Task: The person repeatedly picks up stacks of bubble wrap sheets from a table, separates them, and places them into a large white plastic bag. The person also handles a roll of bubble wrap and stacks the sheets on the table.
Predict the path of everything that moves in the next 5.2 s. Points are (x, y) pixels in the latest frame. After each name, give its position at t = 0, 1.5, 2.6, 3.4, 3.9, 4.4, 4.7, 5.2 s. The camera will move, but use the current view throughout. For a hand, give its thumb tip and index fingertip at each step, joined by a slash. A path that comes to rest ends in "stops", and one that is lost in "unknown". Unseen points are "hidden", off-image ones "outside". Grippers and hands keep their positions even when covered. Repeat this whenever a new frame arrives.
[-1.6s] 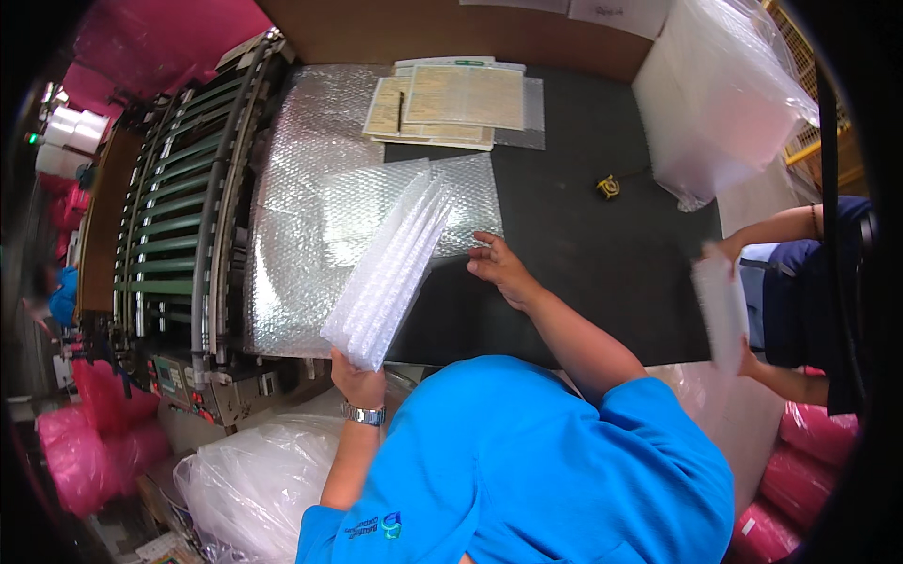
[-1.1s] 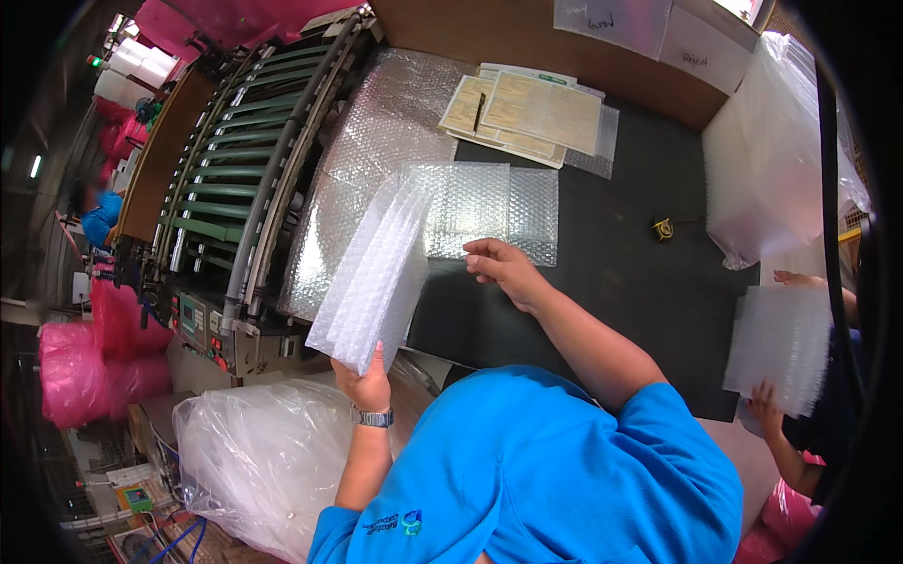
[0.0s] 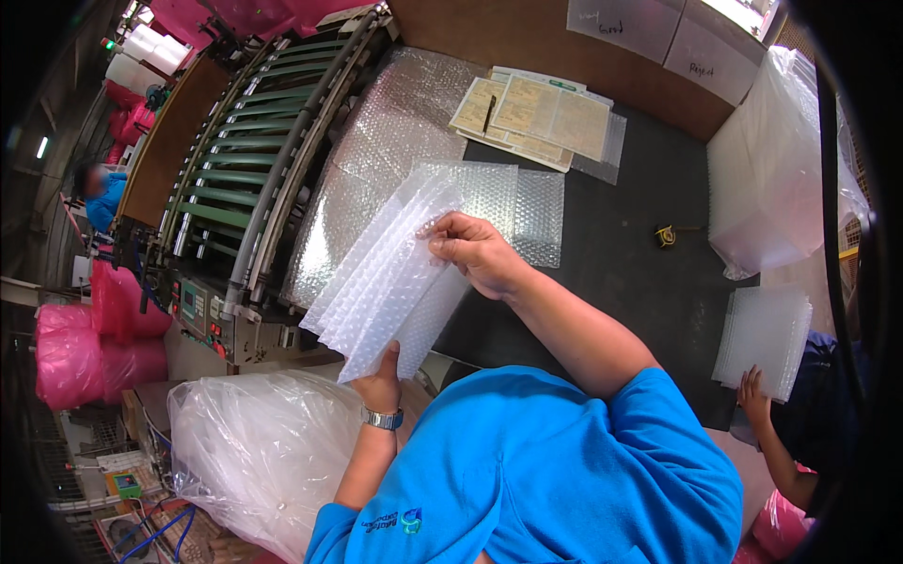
stack of bubble wrap sheets: (391, 278) (435, 275) (430, 300) (494, 278) (639, 269) (609, 225) (544, 281) (315, 338)
single bubble wrap sheet: hidden hidden hidden (686, 184) (796, 299) (755, 298) hidden hidden
left hand: (394, 343)/(367, 330) (411, 347)/(381, 325) (402, 359)/(382, 335) (464, 321)/(455, 296) (616, 259)/(620, 235) (566, 214)/(569, 200) (505, 300)/(510, 253) (291, 397)/(290, 369)
right hand: (433, 250)/(422, 237) (506, 229)/(506, 181) (485, 263)/(465, 245) (768, 251)/(770, 235) (815, 389)/(820, 383) (796, 348)/(803, 339) (622, 248)/(622, 232) (401, 348)/(391, 319)

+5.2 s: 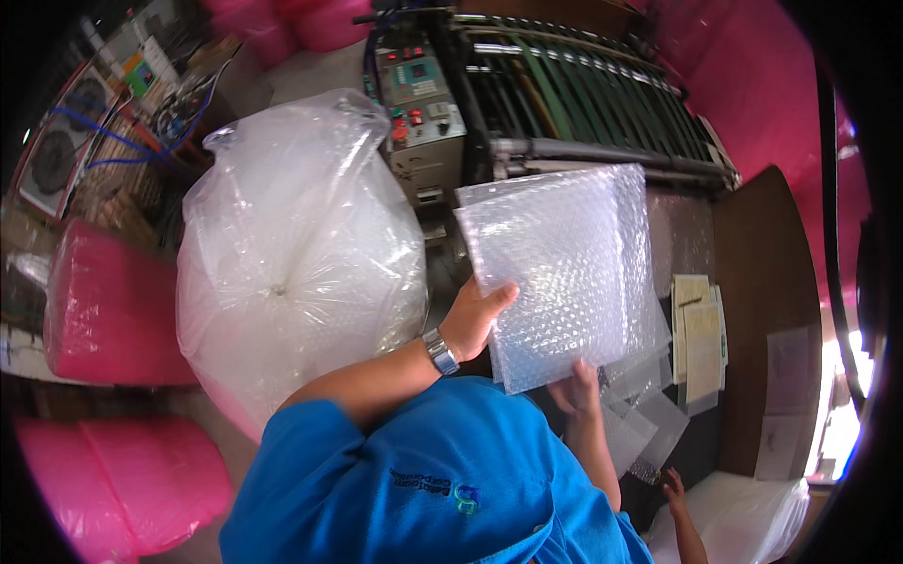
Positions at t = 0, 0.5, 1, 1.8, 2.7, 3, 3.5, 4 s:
stack of bubble wrap sheets: (557, 275) (360, 134) (278, 195) hidden hidden hidden hidden hidden
stack of bubble wrap sheets: (642, 345) (642, 345) (642, 345) (642, 345) (642, 345) (619, 322) (641, 361) (605, 402)
large white plastic bag: (299, 261) (269, 262) (240, 270) (308, 252) (367, 175) stops
left hand: (511, 282)/(512, 258) (220, 192)/(218, 183) (179, 196)/(189, 161) (215, 213)/(215, 204) (609, 257)/(613, 240) (598, 262)/(594, 234) (632, 318)/(649, 280) (588, 368)/(614, 326)
right hand: (585, 359)/(573, 326) (388, 202)/(397, 185) (239, 261)/(237, 259) (472, 302)/(481, 271) (619, 428)/(617, 430) (638, 383)/(621, 394) (636, 400)/(647, 395) (612, 421)/(627, 400)

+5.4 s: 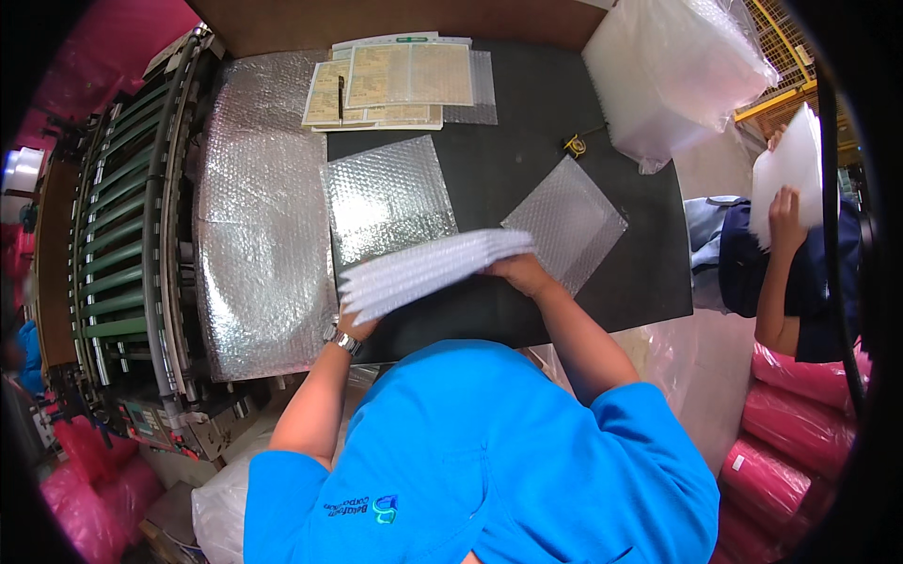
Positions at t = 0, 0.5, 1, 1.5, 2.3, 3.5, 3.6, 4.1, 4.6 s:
stack of bubble wrap sheets: (435, 274) (400, 266) (318, 314) (325, 326) (327, 307) (360, 323) (356, 322) (359, 325) (371, 330)
left hand: (390, 301)/(382, 276) (357, 325)/(342, 311) (329, 383)/(306, 376) (336, 387)/(314, 379) (338, 367)/(316, 358) (353, 380)/(328, 364) stops
right hand: (482, 271)/(480, 241) (444, 252)/(441, 217) (389, 263)/(374, 238) (364, 282)/(360, 274) (379, 260)/(366, 257) (410, 281)/(397, 270) (408, 288)/(403, 277) (401, 293)/(388, 285) (416, 295)/(389, 244)

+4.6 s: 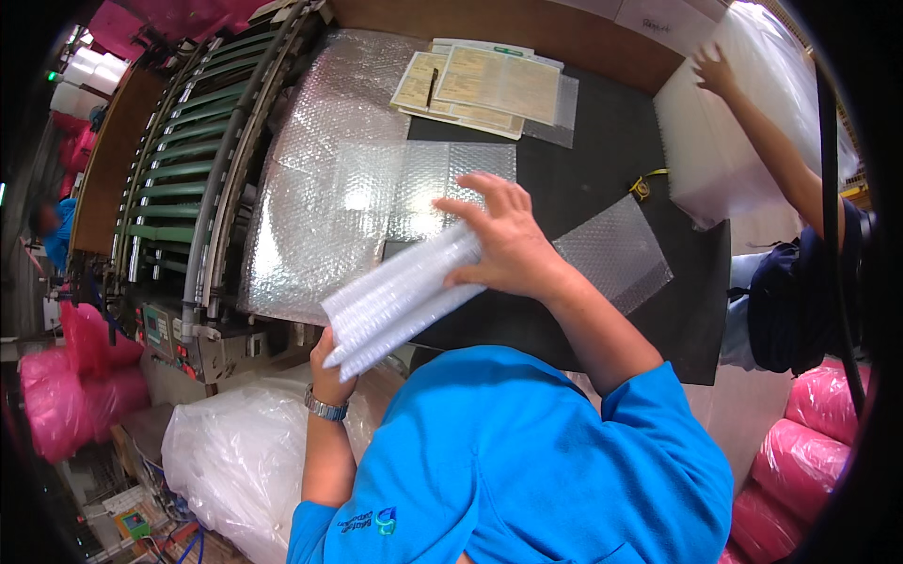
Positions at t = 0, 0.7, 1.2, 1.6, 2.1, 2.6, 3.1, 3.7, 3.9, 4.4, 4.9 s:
stack of bubble wrap sheets: (405, 296) (364, 273) (364, 272) (202, 342) (231, 512) hidden hidden hidden hidden hidden hidden
thin bunch of bubble wrap sheets: hidden (633, 270) (682, 309) (682, 309) (682, 309) (682, 309) (682, 309) (682, 309) (682, 309) (682, 309) hidden
stack of bubble wrap sheets: (420, 186) (420, 186) (420, 186) (420, 186) (420, 186) (420, 186) (420, 186) (423, 195) (433, 202) (437, 238) (435, 216)
large white plastic bag: (244, 465) (244, 465) (244, 465) (244, 465) (226, 536) (267, 476) (224, 439) stops
left hand: (369, 348)/(352, 325) (342, 313)/(333, 297) (338, 334)/(343, 311) (225, 487)/(200, 507) outside/(216, 555) (264, 507)/(243, 500) (191, 417)/(166, 414) (356, 195)/(322, 186) (389, 193)/(356, 184) (405, 242)/(389, 224) (396, 255)/(345, 216)
right hand: (457, 272)/(445, 216) (655, 302)/(659, 292) (470, 303)/(460, 263) (257, 364)/(235, 322) (235, 522)/(228, 509) (246, 449)/(241, 437) (518, 214)/(532, 210) (506, 180)/(523, 193) (486, 182)/(507, 191) (483, 233)/(494, 215) (501, 245)/(503, 223)

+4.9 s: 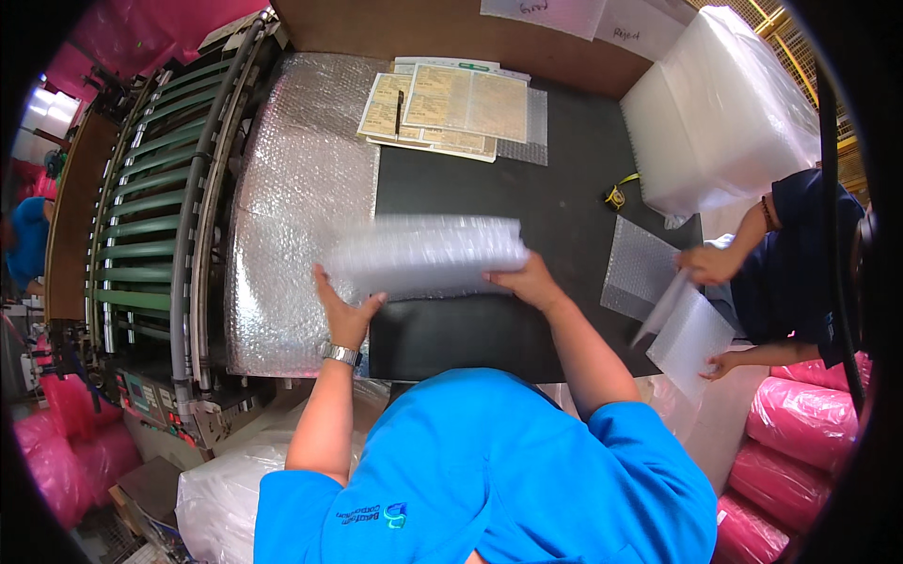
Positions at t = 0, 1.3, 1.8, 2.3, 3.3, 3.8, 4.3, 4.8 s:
stack of bubble wrap sheets: (423, 257) (442, 264) (429, 290) (426, 296) (370, 301) (415, 213) (406, 231) (405, 253)
left hand: (387, 301)/(327, 265) (399, 312)/(388, 296) (389, 337)/(373, 316) (389, 339)/(373, 317) (291, 370)/(259, 349) (188, 429)/(192, 434) (195, 420)/(203, 419) (143, 429)/(137, 434)
right hand: (493, 279)/(492, 256) (507, 250)/(501, 223) (485, 243)/(476, 219) (447, 254)/(449, 247) (452, 286)/(447, 257) (482, 252)/(482, 223) (468, 280)/(475, 247) (467, 293)/(473, 266)

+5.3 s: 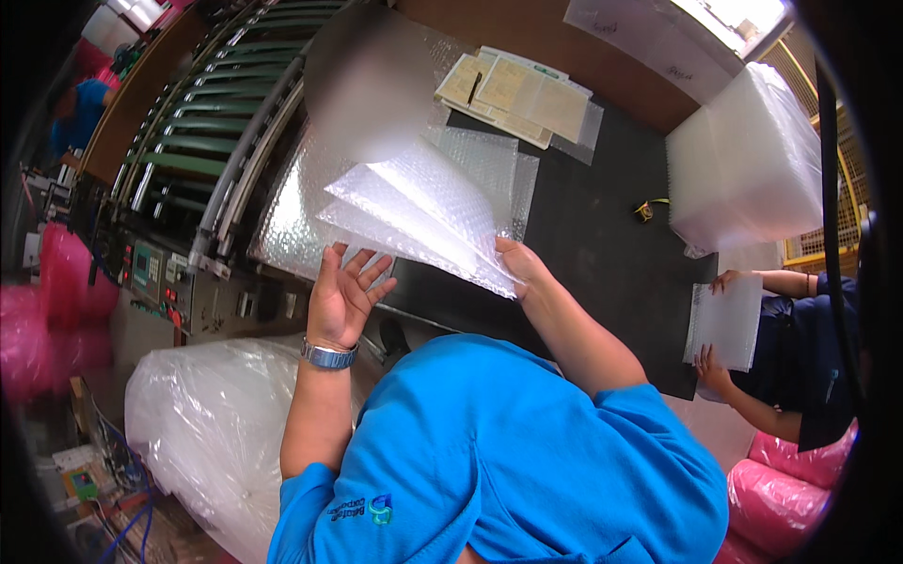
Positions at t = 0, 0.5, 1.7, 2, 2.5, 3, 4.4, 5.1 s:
stack of bubble wrap sheets: (420, 219) (371, 242) (158, 478) (172, 497) (182, 379) (625, 253) (672, 243) (672, 243)
stack of bubble wrap sheets: (487, 172) (487, 172) (487, 172) (487, 172) (487, 172) (487, 172) (468, 246) (487, 232)
large white plastic bag: (219, 430) (219, 430) (217, 499) (238, 497) (204, 471) (252, 413) stops
left hand: (324, 249)/(350, 239) (257, 345)/(230, 333) (142, 518)/(127, 506) (148, 529)/(141, 519) (122, 503)/(112, 495) (166, 328)/(155, 308) (410, 258)/(375, 203) (447, 293)/(427, 260)
right hand: (487, 239)/(467, 241) (464, 236)/(456, 230) (172, 422)/(155, 399) (191, 423)/(171, 415) (260, 329)/(241, 292) (617, 287)/(627, 274) (519, 239)/(494, 216) (538, 236)/(531, 197)

